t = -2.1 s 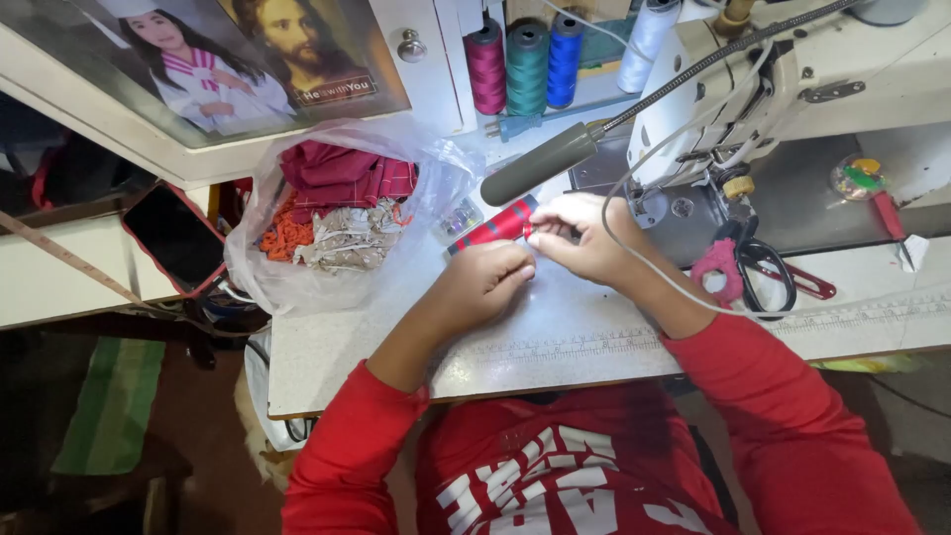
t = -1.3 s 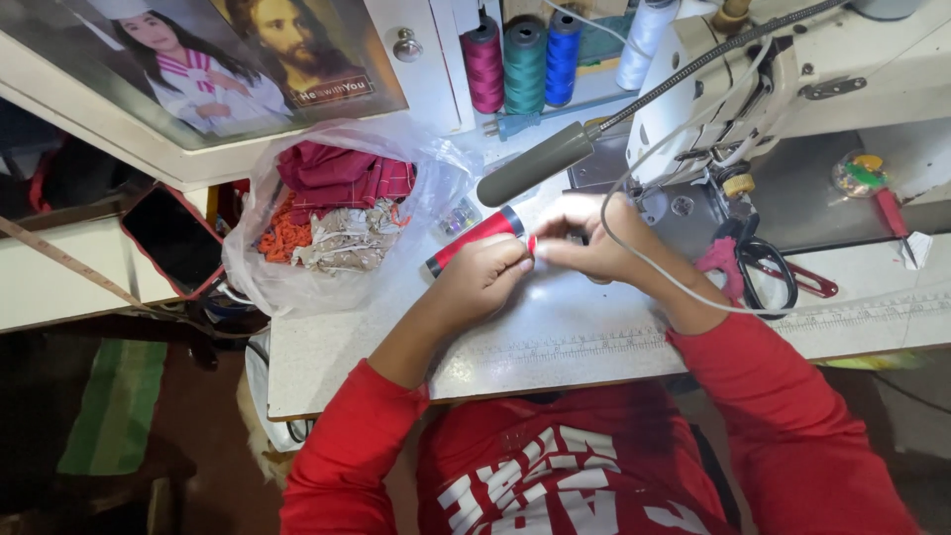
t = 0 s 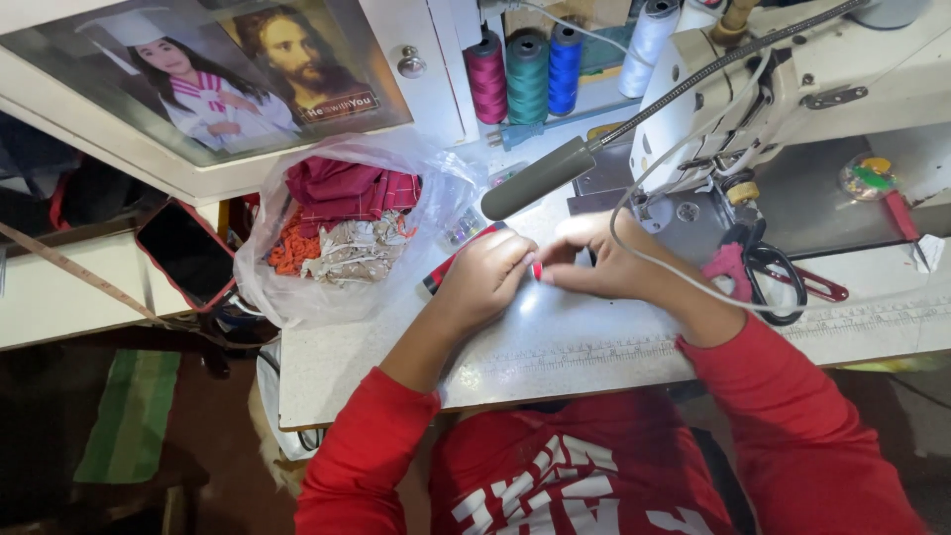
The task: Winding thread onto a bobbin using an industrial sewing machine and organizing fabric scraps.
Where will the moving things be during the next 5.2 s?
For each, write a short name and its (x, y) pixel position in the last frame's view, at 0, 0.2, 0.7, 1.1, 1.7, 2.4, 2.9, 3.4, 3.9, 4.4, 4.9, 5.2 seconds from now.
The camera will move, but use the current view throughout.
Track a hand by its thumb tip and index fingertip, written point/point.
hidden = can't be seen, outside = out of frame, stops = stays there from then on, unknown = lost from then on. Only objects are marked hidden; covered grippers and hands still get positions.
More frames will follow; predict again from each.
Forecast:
small metal bobbin with red thread: (536, 269) (547, 242) (545, 212) (553, 237) (553, 210) (552, 225) (549, 224) (550, 241) (559, 274) (554, 245) (556, 227) (556, 258)
left hand: (535, 256)/(533, 260) (540, 257)/(535, 264) (549, 245)/(543, 254) (546, 227)/(551, 236) (550, 255)/(551, 260) (548, 257)/(541, 268) (547, 253)/(537, 266) (541, 254)/(535, 263) (544, 252)/(537, 263) (546, 258)/(537, 270) stops
right hand: (546, 276)/(549, 268) (552, 243)/(558, 240) (555, 215)/(557, 220) (552, 240)/(552, 224) (562, 215)/(564, 210) (562, 228)/(559, 222) (557, 215)/(561, 223) (552, 244)/(552, 235) (566, 274)/(563, 272) (561, 247)/(562, 245) (566, 234)/(566, 226) (565, 259)/(563, 257)

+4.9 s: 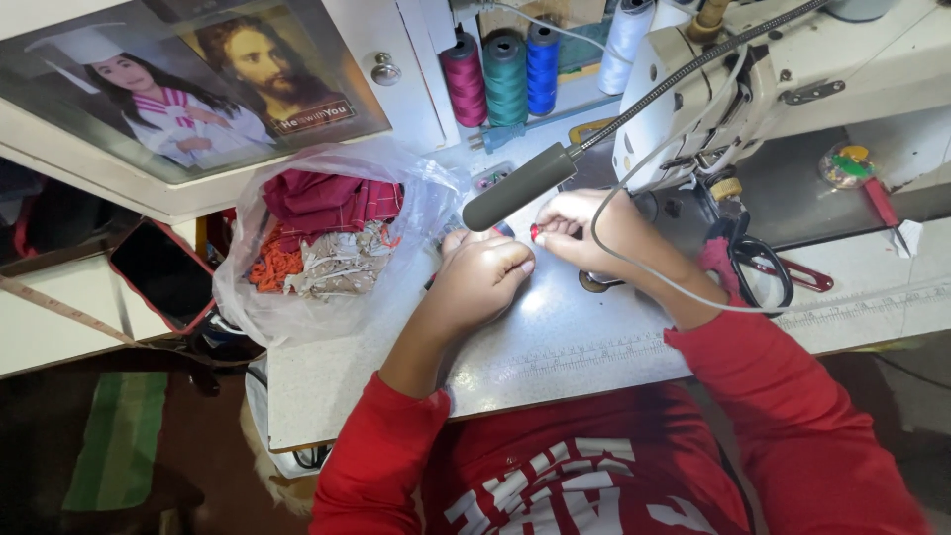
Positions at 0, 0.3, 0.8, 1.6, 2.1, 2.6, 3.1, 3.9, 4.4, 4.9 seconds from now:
small metal bobbin with red thread: (535, 232) (537, 262) (537, 240) (535, 268) (534, 245) (531, 235) (525, 253) stops
right hand: (546, 238)/(545, 230) (546, 262)/(545, 261) (549, 242)/(547, 238) (542, 270)/(543, 266) (540, 245)/(545, 242) (541, 233)/(538, 231) (531, 255)/(527, 245) stops

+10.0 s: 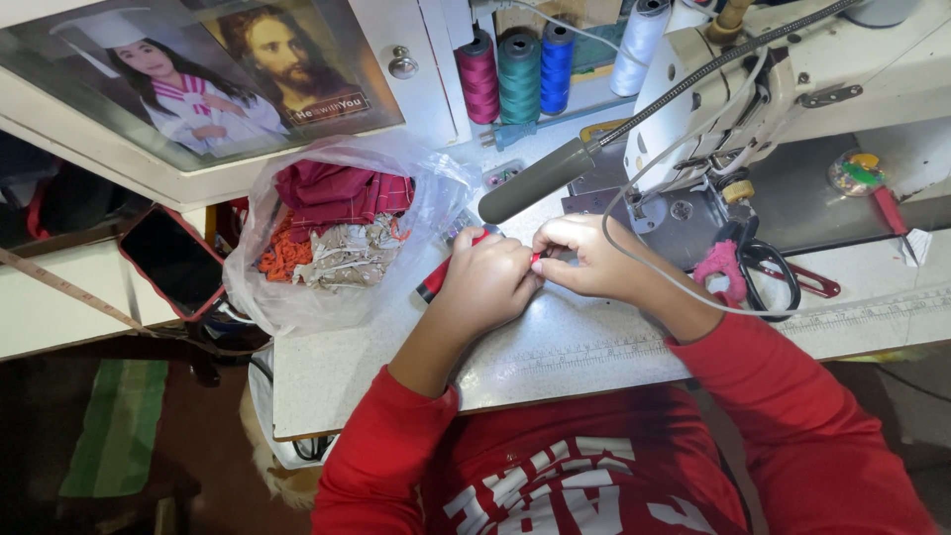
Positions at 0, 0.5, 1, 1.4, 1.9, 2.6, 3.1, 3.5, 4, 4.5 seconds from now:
small metal bobbin with red thread: (536, 259) (536, 261) (539, 260) (539, 262) (540, 262) (541, 269) (550, 287) (550, 287) (549, 277) (548, 265)
left hand: (536, 271)/(523, 273) (536, 275)/(525, 272) (537, 276)/(526, 273) (538, 278)/(527, 273) (537, 278)/(528, 274) (539, 278)/(530, 274) (534, 284)/(528, 273) (538, 288)/(535, 270) (550, 303)/(548, 282) (541, 279)/(548, 259)
right hand: (537, 262)/(539, 257) (537, 265)/(541, 259) (538, 266)/(542, 260) (538, 266)/(542, 261) (538, 270)/(543, 261) (538, 270)/(544, 262) (536, 267)/(545, 262) (552, 258)/(559, 263) (556, 262)/(564, 268) (543, 228)/(537, 237)

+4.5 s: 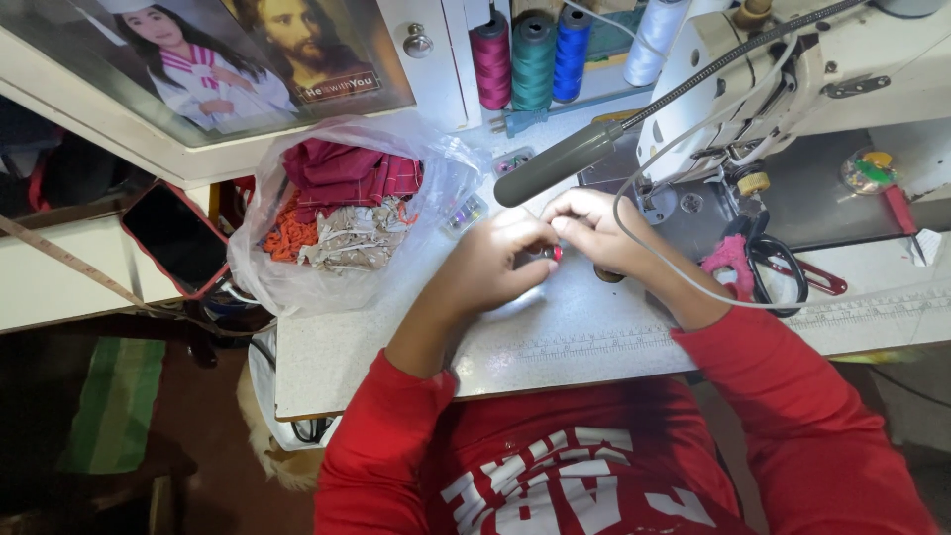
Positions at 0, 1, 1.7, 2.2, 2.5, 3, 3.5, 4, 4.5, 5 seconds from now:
small metal bobbin with red thread: (556, 254) (557, 243) (536, 222) (522, 208) (516, 207) (521, 209) (517, 207) (532, 219) (546, 232) (552, 243)
left hand: (549, 268)/(556, 248) (561, 251)/(564, 240) (510, 200)/(507, 191) (523, 214)/(522, 205) (515, 209)/(509, 199) (521, 211)/(522, 198) (513, 209)/(510, 196) (527, 220)/(529, 206) (544, 237)/(548, 232) (555, 250)/(558, 242)
right hand: (552, 217)/(545, 226) (558, 195)/(563, 221) (526, 244)/(531, 256) (525, 244)/(535, 256) (523, 250)/(532, 261) (525, 256)/(531, 264) (527, 254)/(531, 262) (535, 241)/(544, 254) (550, 215)/(559, 233) (548, 212)/(554, 231)

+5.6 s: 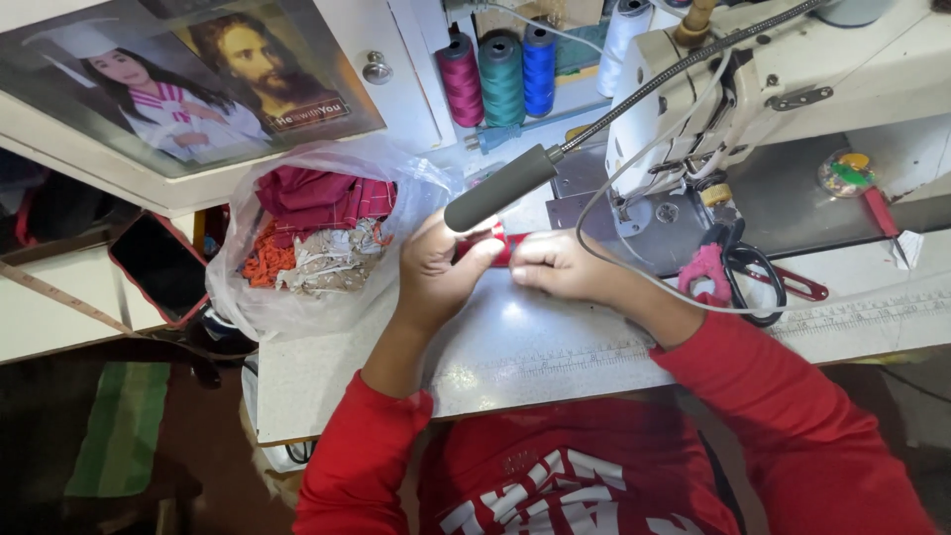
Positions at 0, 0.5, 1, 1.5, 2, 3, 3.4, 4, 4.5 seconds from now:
small metal bobbin with red thread: (498, 233) (507, 244) (509, 241) (507, 246) (522, 261) (510, 244) (511, 239) hidden hidden
left hand: (504, 240)/(489, 222) (510, 250)/(508, 236) (508, 252)/(504, 234) (509, 256)/(507, 238) (525, 269)/(529, 255) (511, 253)/(504, 232) (510, 241)/(510, 221) (517, 251)/(523, 242) (519, 257)/(525, 248)
right hand: (510, 271)/(518, 279) (512, 251)/(523, 262) (513, 251)/(524, 260) (515, 247)/(529, 261) (524, 231)/(534, 246) (516, 252)/(521, 262) (516, 256)/(525, 266) stops

